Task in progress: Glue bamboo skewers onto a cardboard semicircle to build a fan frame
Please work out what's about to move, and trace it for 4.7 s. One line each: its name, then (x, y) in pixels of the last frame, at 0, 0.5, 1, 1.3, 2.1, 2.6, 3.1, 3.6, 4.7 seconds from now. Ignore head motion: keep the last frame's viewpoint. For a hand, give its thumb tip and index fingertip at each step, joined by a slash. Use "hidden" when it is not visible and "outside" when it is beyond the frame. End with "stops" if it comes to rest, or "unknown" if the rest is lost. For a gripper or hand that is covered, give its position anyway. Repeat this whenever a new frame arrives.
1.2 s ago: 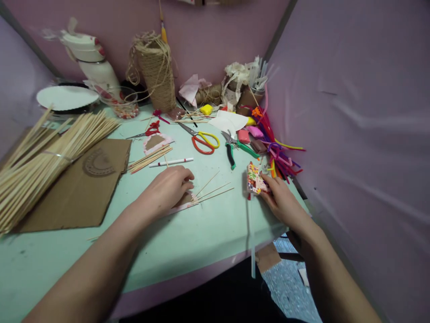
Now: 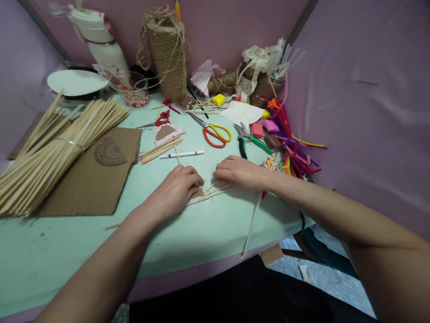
bamboo skewer: (211, 187) (210, 189) (210, 190) (210, 190) (209, 190) (219, 183) hidden hidden hidden
left hand: (199, 186)/(203, 188) (198, 187)/(203, 190) (200, 187)/(202, 191) (199, 187)/(202, 191) (200, 187)/(202, 190) (203, 186)/(206, 188) (202, 191)/(205, 195) (199, 192)/(204, 197) (200, 194)/(202, 199)
right hand: (219, 179)/(216, 182) (221, 181)/(212, 185) (220, 186)/(213, 186) (219, 187)/(214, 186) (226, 182)/(213, 182) (242, 164)/(228, 166) (223, 182)/(213, 184) (221, 188)/(206, 191) (219, 189)/(206, 191)

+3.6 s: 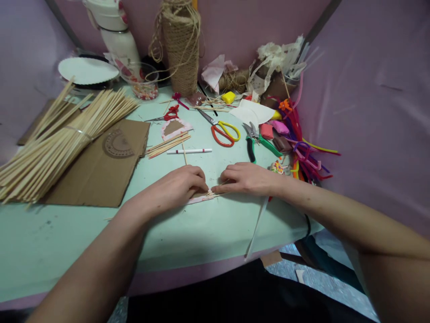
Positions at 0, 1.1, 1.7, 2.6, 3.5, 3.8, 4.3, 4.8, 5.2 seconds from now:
left hand: (206, 190)/(210, 196) (207, 192)/(208, 197) (206, 192)/(209, 197) (205, 193)/(208, 197) (204, 193)/(207, 198) (204, 193)/(208, 199) (204, 192)/(208, 198) (206, 194)/(209, 198) (198, 181)/(206, 185)
right hand: (227, 188)/(212, 190) (226, 188)/(212, 189) (227, 187)/(212, 189) (227, 188)/(212, 189) (227, 187)/(212, 189) (227, 188)/(212, 189) (227, 188)/(212, 190) (230, 186)/(212, 187) (256, 164)/(238, 152)

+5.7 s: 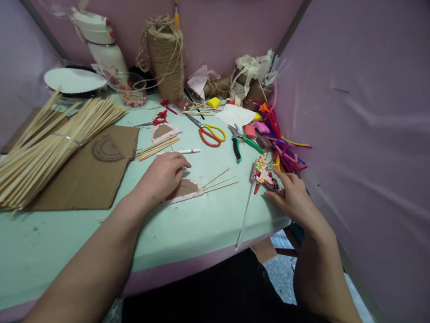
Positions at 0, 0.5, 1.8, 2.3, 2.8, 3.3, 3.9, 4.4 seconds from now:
floral hot glue gun: (265, 176) (264, 172) (274, 163) (266, 172) (270, 171) stops
red-capped pen: (257, 188) (257, 188) (257, 188) (257, 188) (251, 189) (227, 156) stops
cardboard semicircle with glued skewers: (185, 189) (185, 189) (187, 187) (198, 189) (164, 195) stops
left hand: (180, 167)/(191, 169) (179, 167)/(190, 168) (179, 187)/(191, 189) (193, 180)/(201, 181) (204, 181)/(214, 182) (201, 179)/(211, 181) (199, 180)/(210, 181) (198, 178)/(208, 179)
right hand: (266, 189)/(271, 169) (265, 183)/(265, 168) (266, 176)/(269, 171) (273, 181)/(267, 168) (253, 202)/(248, 195) (229, 150)/(230, 147) (244, 141)/(246, 144) (251, 151)/(252, 154)

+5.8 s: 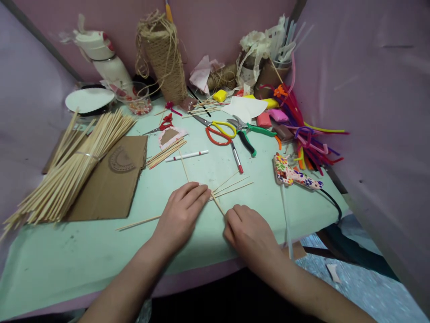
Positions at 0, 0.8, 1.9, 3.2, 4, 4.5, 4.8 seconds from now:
right hand: (234, 220)/(230, 226) (233, 222)/(217, 209) (230, 221)/(214, 206) (225, 218)/(217, 206) stops

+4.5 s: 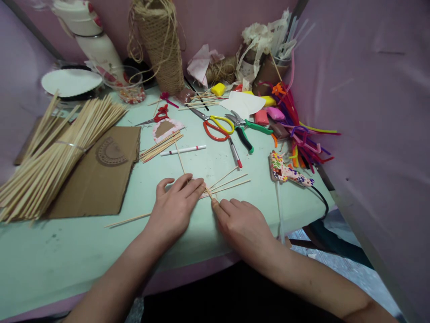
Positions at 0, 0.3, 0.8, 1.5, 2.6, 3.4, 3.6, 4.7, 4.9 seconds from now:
bamboo skewer: (211, 196) (211, 196) (211, 197) (211, 197) (213, 203) (213, 205) (210, 197) stops
right hand: (221, 213)/(214, 204) (221, 212)/(214, 205) (221, 211)/(214, 205) (221, 211)/(214, 205) (225, 206)/(218, 201) (226, 169)/(227, 165) (214, 206)/(210, 194) (219, 207)/(210, 200) (217, 208)/(209, 201)

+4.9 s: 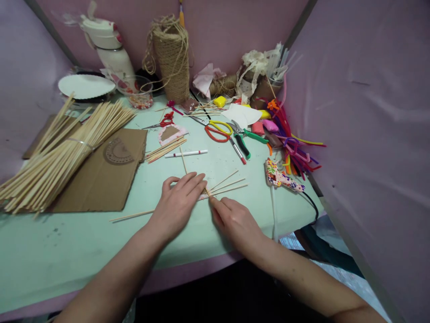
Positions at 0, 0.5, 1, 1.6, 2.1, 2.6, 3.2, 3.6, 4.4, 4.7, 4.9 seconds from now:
bamboo skewer: (210, 196) (212, 199) (212, 201) (211, 201) (210, 200) (210, 202) (209, 201) (208, 204) (226, 211) hidden hidden
left hand: (196, 194)/(206, 184) (195, 193)/(203, 187) (195, 194)/(202, 190) (197, 194)/(202, 191) (196, 194)/(203, 190) (193, 192)/(201, 188) (192, 192)/(201, 185) (191, 193)/(201, 185) (188, 192)/(201, 185) (186, 192)/(200, 186) (184, 193)/(200, 185)
right hand: (217, 208)/(209, 202) (220, 208)/(211, 201) (216, 212)/(213, 208) (211, 215)/(215, 213) (219, 208)/(218, 212) (215, 212)/(216, 213) (215, 211)/(215, 216) (214, 214)/(216, 216) (234, 222)/(237, 226) unknown

